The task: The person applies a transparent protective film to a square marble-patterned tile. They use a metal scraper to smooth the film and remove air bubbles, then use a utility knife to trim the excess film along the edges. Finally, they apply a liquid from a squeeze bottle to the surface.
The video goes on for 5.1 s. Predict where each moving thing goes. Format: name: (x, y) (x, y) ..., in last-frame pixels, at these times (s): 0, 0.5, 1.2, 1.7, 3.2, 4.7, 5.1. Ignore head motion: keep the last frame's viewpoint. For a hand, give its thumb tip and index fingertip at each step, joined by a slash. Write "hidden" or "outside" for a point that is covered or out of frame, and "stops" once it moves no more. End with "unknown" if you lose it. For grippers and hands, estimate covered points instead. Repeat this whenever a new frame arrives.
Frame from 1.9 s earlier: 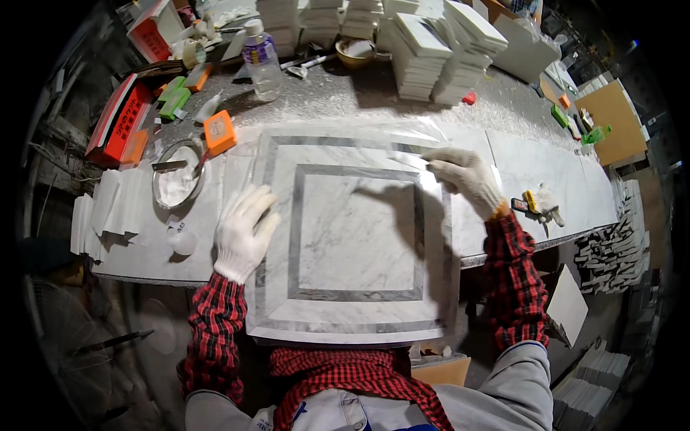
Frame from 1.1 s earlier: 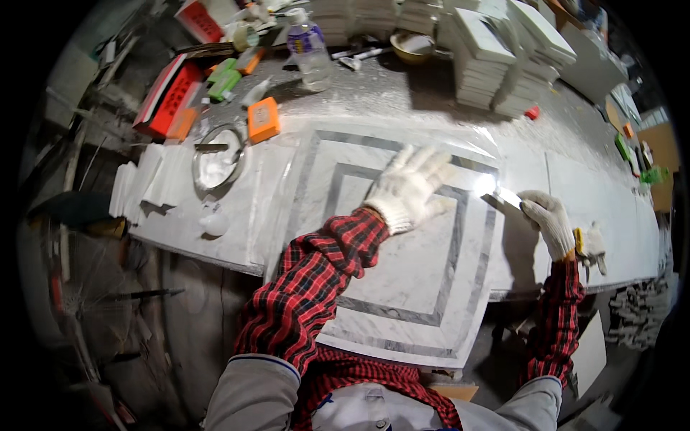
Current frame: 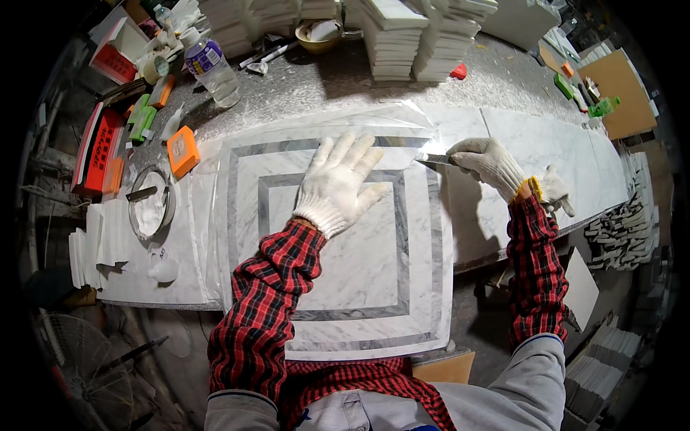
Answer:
flat metal scraper blade: (437, 158) (437, 157) (434, 167) (420, 177) (436, 157) (431, 176) (432, 175)
left hand: (386, 188)/(375, 150) (387, 189)/(376, 150) (384, 188)/(374, 150) (384, 189)/(374, 151) (382, 191)/(374, 150) (406, 185)/(408, 130) (415, 182)/(431, 132)
right hand: (456, 158)/(450, 160) (455, 154)/(451, 157) (459, 164)/(451, 162) (439, 188)/(438, 174) (454, 170)/(452, 159) (439, 192)/(442, 186) (445, 192)/(449, 185)

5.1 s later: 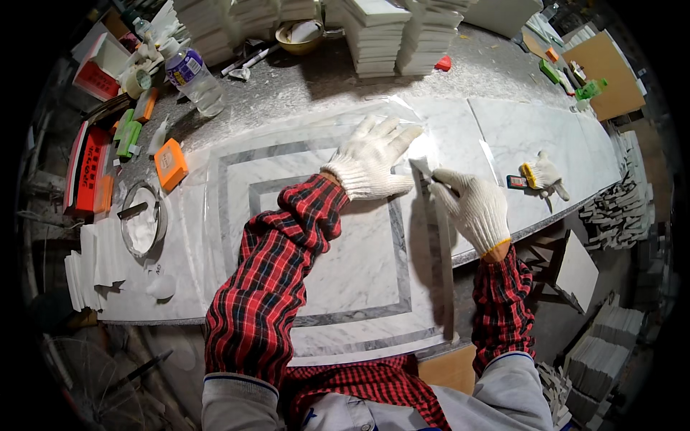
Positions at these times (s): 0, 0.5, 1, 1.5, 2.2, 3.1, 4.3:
flat metal scraper blade: (423, 169) (463, 178) (473, 167) (470, 165) (470, 163) stops
left hand: (405, 177)/(418, 127) (392, 163)/(405, 139) (408, 184)/(423, 165) (380, 128)/(388, 117) (424, 186)/(429, 197) (309, 204)/(318, 190) (173, 275)/(160, 278)
right hand: (437, 185)/(440, 178) (471, 200)/(476, 185) (477, 189)/(485, 174) (474, 186)/(480, 173) (475, 185)/(481, 170) (474, 184)/(480, 169) (475, 175)/(480, 165)

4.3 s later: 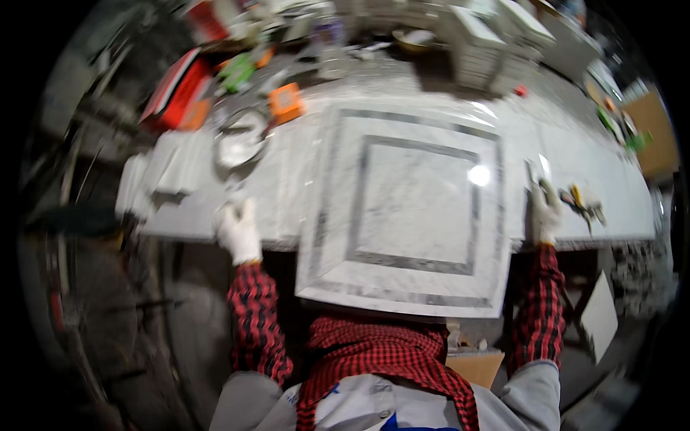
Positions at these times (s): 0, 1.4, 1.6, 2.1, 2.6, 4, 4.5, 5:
small translucent squeeze bottle: (234, 207) (456, 154) (456, 153) (459, 153) (454, 154) (456, 154) (458, 152) (462, 150)
left hand: (249, 200)/(232, 201) (460, 158)/(446, 148) (460, 157)/(446, 148) (461, 156)/(452, 150) (456, 158)/(445, 147) (458, 157)/(444, 144) (461, 155)/(445, 144) (463, 153)/(447, 146)

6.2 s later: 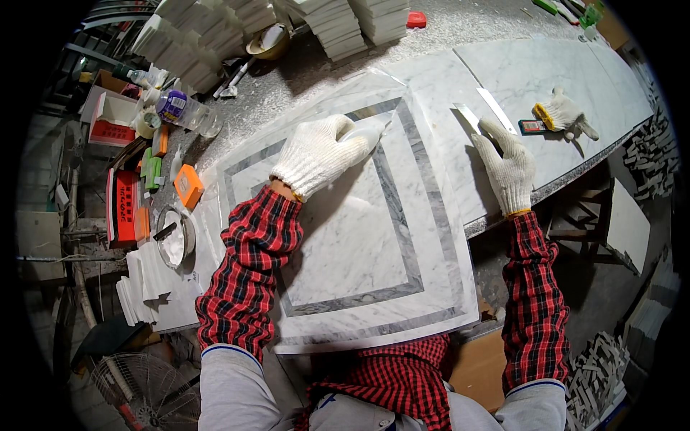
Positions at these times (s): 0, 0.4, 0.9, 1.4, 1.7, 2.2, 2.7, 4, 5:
flat metal scraper blade: (468, 117) (468, 117) (467, 117) (468, 117) (467, 118) (470, 112) (469, 115) (384, 199) (416, 144)
small translucent squeeze bottle: (364, 136) (367, 129) (368, 126) (359, 125) (222, 222) (206, 282) (203, 279) (197, 286) (197, 286)
left hand: (366, 141)/(350, 136) (370, 136)/(351, 136) (379, 129)/(354, 131) (361, 127)/(344, 133) (222, 230)/(223, 210) (213, 277)/(202, 275) (214, 276)/(205, 277) (371, 236)/(347, 185) (313, 227)/(287, 187)
right hand: (478, 137)/(485, 122) (476, 136)/(484, 121) (477, 136)/(484, 120) (476, 136)/(484, 120) (474, 134)/(481, 118) (476, 128)/(484, 112) (479, 130)/(486, 114) (413, 208)/(406, 192) (437, 163)/(433, 144)

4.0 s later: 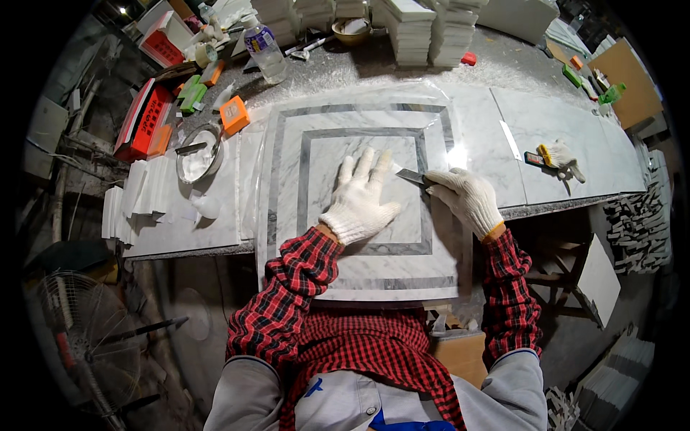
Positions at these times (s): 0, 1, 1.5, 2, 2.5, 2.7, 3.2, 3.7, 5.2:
flat metal scraper blade: (412, 177) (447, 142) (442, 135) (440, 145) (417, 146) (354, 145) (224, 141) (224, 146) (437, 141)
small translucent squeeze bottle: (208, 207) (208, 207) (208, 207) (208, 207) (208, 207) (208, 207) (212, 207) (217, 203) (257, 163)
left hand: (391, 205)/(385, 157) (344, 183)/(335, 142) (344, 186)/(337, 140) (324, 188)/(314, 150) (221, 232)/(198, 227) (231, 217)/(203, 214) (233, 212)/(218, 216) (239, 209)/(224, 206) (257, 179)/(248, 166)
right hand: (434, 189)/(430, 176) (460, 161)/(461, 146) (457, 156)/(457, 136) (455, 166)/(457, 150) (432, 163)/(434, 150) (372, 157)/(373, 144) (228, 162)/(230, 154) (237, 154)/(239, 138) (452, 155)/(455, 144)

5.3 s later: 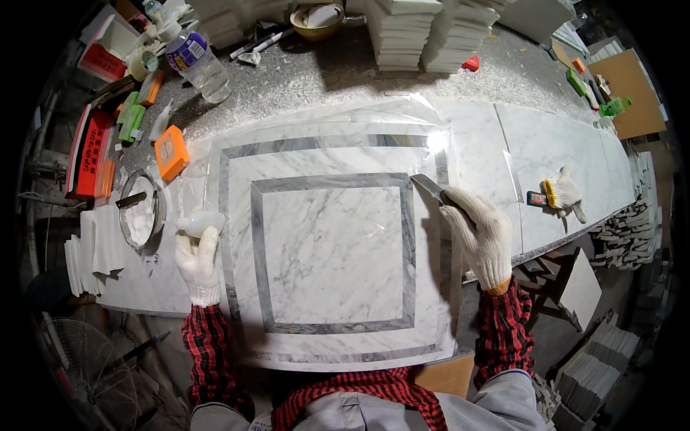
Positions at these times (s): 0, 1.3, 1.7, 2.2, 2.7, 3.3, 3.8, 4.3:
flat metal scraper blade: (428, 186) (432, 196) (433, 185) (460, 236) (442, 280) (264, 258) (241, 248) (209, 231)
small translucent squeeze bottle: (203, 223) (203, 222) (204, 221) (207, 212) (183, 247) stops
left hand: (209, 231)/(197, 213) (206, 228)/(201, 215) (210, 225)/(202, 213) (221, 212)/(213, 203) (200, 236)/(190, 232) (197, 234)/(187, 225) (199, 237)/(187, 234) (198, 241)/(182, 239)
right hand: (447, 209)/(451, 190) (446, 223)/(451, 205) (445, 212)/(452, 195) (467, 264)/(475, 247) (450, 307)/(462, 287) (287, 283)/(293, 254) (258, 266)/(266, 239) (226, 245)/(232, 221)

